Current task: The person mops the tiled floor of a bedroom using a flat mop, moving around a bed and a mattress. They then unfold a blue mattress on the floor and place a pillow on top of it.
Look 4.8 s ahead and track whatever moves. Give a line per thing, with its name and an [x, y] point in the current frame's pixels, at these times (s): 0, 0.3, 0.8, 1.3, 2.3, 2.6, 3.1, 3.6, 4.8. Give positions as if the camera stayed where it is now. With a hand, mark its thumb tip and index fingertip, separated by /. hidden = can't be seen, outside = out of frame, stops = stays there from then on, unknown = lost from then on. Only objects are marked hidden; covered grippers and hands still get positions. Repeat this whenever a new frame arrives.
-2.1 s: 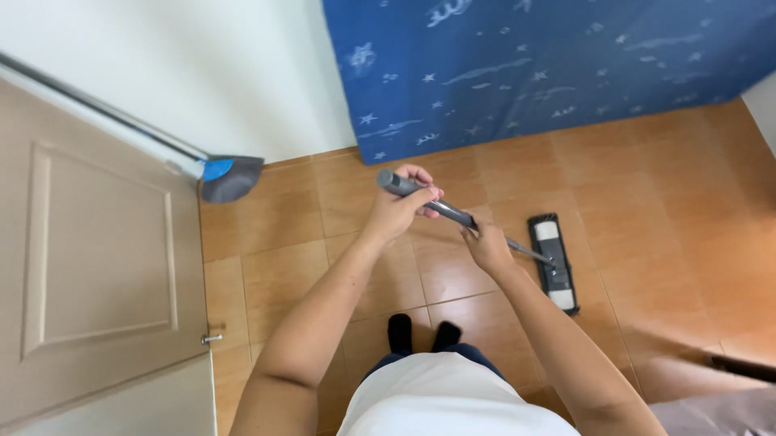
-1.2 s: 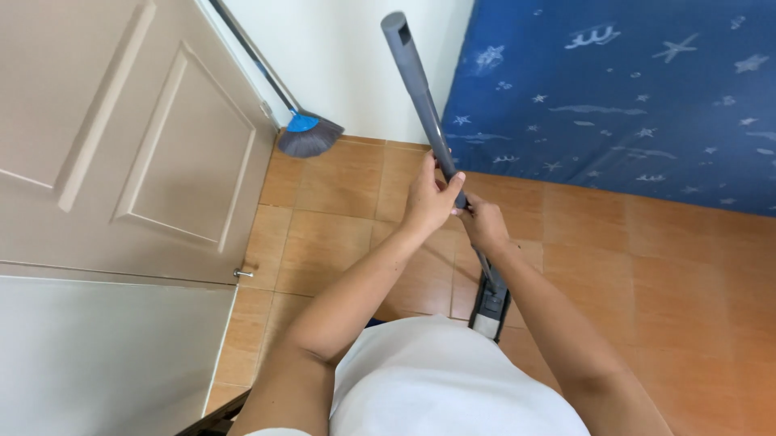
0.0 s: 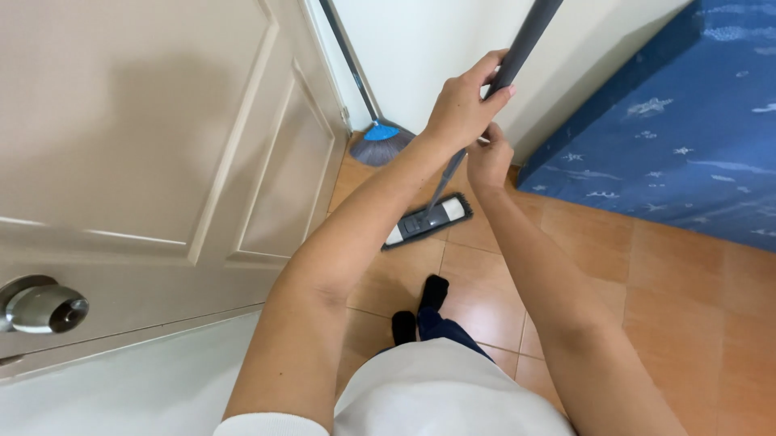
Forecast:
gray flat mop: [453, 167] [434, 150] [397, 131] [402, 139] [381, 145] [345, 107] stops
left hand: [514, 89]/[512, 53] [480, 80]/[478, 48] [391, 34]/[380, 20] [378, 39]/[365, 25] [366, 58]/[330, 37] [429, 116]/[431, 104] [522, 229]/[526, 219] [608, 315]/[608, 311] [692, 111]/[696, 106]
right hand: [469, 135]/[475, 125] [451, 124]/[454, 108] [410, 108]/[401, 86] [393, 96]/[389, 72] [407, 94]/[401, 76] [445, 127]/[445, 108] [527, 227]/[539, 217] [615, 323]/[628, 312] [675, 156]/[676, 145]

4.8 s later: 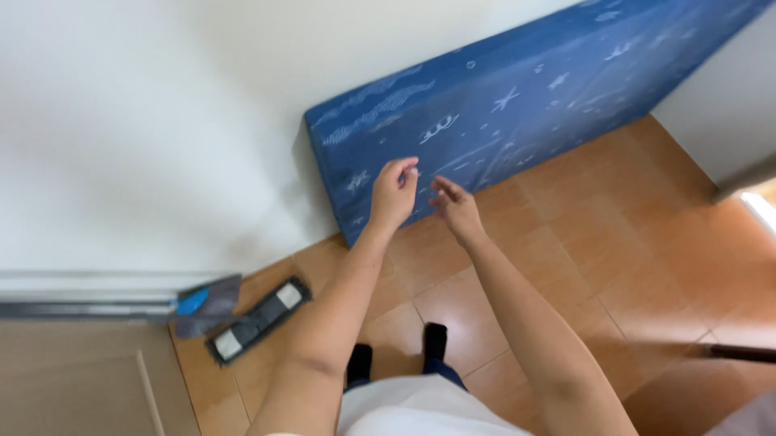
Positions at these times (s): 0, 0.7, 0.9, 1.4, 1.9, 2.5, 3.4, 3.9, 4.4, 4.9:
blue patterned mattress: [546, 103] [546, 103] [537, 60] [529, 89] [548, 118] [582, 136] [617, 123] [605, 97] [614, 92] [609, 89]
left hand: [413, 170]/[415, 161] [408, 120]/[401, 88] [407, 114]/[401, 91] [417, 138]/[409, 113] [441, 177]/[432, 148] [441, 186]/[431, 156] [551, 157]/[524, 131] [539, 128]/[524, 102] [566, 120]/[530, 102] [672, 77]/[650, 70]
right hand: [440, 191]/[436, 178] [454, 89]/[447, 74] [458, 83]/[454, 66] [468, 101]/[470, 84] [503, 136]/[516, 116] [520, 154]/[516, 142] [513, 183]/[509, 158] [645, 93]/[652, 78] [634, 104]/[632, 85] [644, 95]/[635, 82]

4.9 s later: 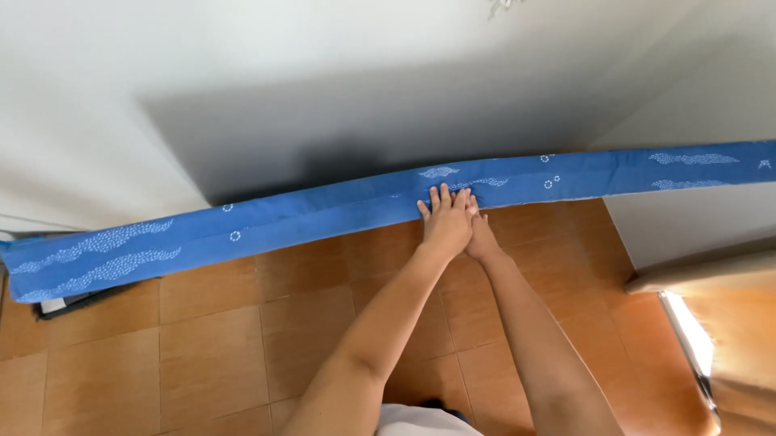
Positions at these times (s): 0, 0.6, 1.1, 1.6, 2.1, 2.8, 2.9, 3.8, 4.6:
blue patterned mattress: [418, 197] [441, 173] [447, 180] [448, 183] [450, 206] [532, 237] [538, 243] [610, 255] [656, 262]
left hand: [471, 207]/[461, 190] [460, 176]/[440, 170] [468, 198]/[450, 181] [472, 204]/[457, 186] [573, 219]/[553, 204] [670, 243]/[644, 227] [672, 250]/[644, 236] [697, 282]/[660, 277] [680, 324]/[642, 316]
right hand: [460, 212]/[464, 194] [597, 188]/[605, 181] [596, 179]/[599, 174] [601, 179]/[597, 179] [600, 177]/[596, 182] [681, 230]/[659, 218] [695, 237]/[671, 227] outside/[747, 240] outside/[739, 284]

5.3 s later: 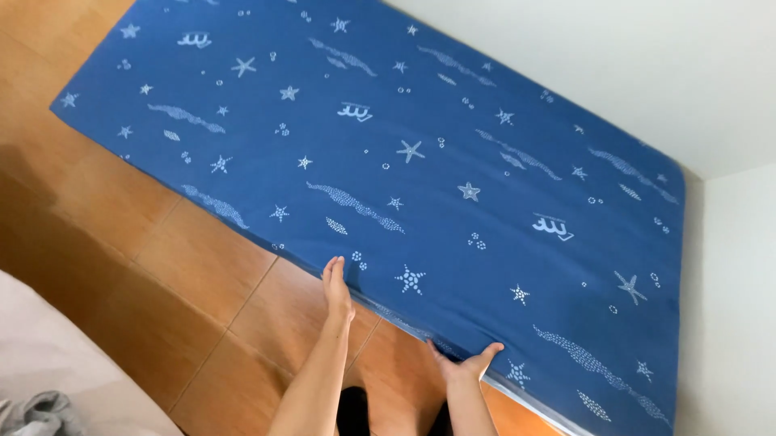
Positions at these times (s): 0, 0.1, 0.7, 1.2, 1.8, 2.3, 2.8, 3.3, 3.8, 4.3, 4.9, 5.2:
blue patterned mattress: [394, 170] [394, 175] [344, 159] stops
left hand: [340, 259]/[338, 256] [341, 262]/[343, 257] [383, 266]/[388, 259] [318, 223]/[325, 209] [158, 89]/[173, 71] outside outside outside outside outside outside outside
right hand: [507, 343]/[470, 337] [503, 345]/[466, 335] [481, 290]/[448, 283] [434, 210]/[408, 208] [302, 89]/[295, 99] [132, 15]/[138, 24] outside outside outside outside outside outside

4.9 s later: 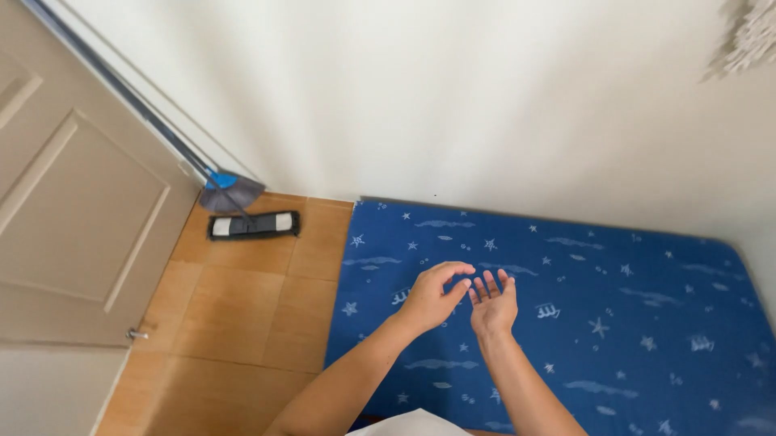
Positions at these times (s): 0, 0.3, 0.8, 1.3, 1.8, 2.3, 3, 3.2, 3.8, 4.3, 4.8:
left hand: [469, 282]/[472, 269] [414, 267]/[422, 255] [395, 280]/[407, 270] [422, 287]/[436, 282] [392, 306]/[407, 306] [385, 350]/[401, 354] outside outside outside outside outside
right hand: [512, 279]/[499, 271] [467, 281]/[458, 271] [456, 308]/[448, 294] [463, 323]/[458, 308] [426, 360]/[429, 344] [407, 398]/[417, 380] outside outside outside outside outside

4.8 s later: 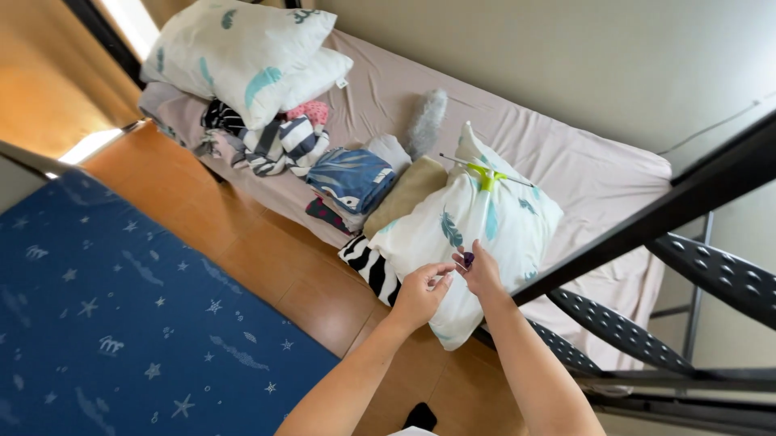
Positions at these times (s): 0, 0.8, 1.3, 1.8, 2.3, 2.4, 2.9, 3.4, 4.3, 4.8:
green and white squeegee: [483, 196] [457, 154] [421, 145] [409, 132] [404, 118] stops
white pillow with teal feather print: [475, 236] [475, 236] [475, 236] [475, 236] [475, 236] [502, 202] [497, 197] [495, 194] [502, 183] [477, 186]
left hand: [451, 276]/[455, 267] [442, 214]/[436, 201] [422, 204]/[425, 207] [411, 173]/[412, 181] [449, 207]/[444, 196] [452, 211]/[444, 195] [449, 222]/[449, 209] [439, 243]/[445, 234] [427, 220]/[438, 206] [458, 221]/[467, 211]
right hand: [479, 239]/[470, 243] [449, 220]/[439, 216] [425, 212]/[415, 208] [451, 217]/[455, 214] [466, 209]/[491, 213] [467, 211]/[488, 215] [482, 199]/[484, 204] [471, 185]/[499, 199] [497, 184]/[511, 174] [477, 224]/[484, 214]

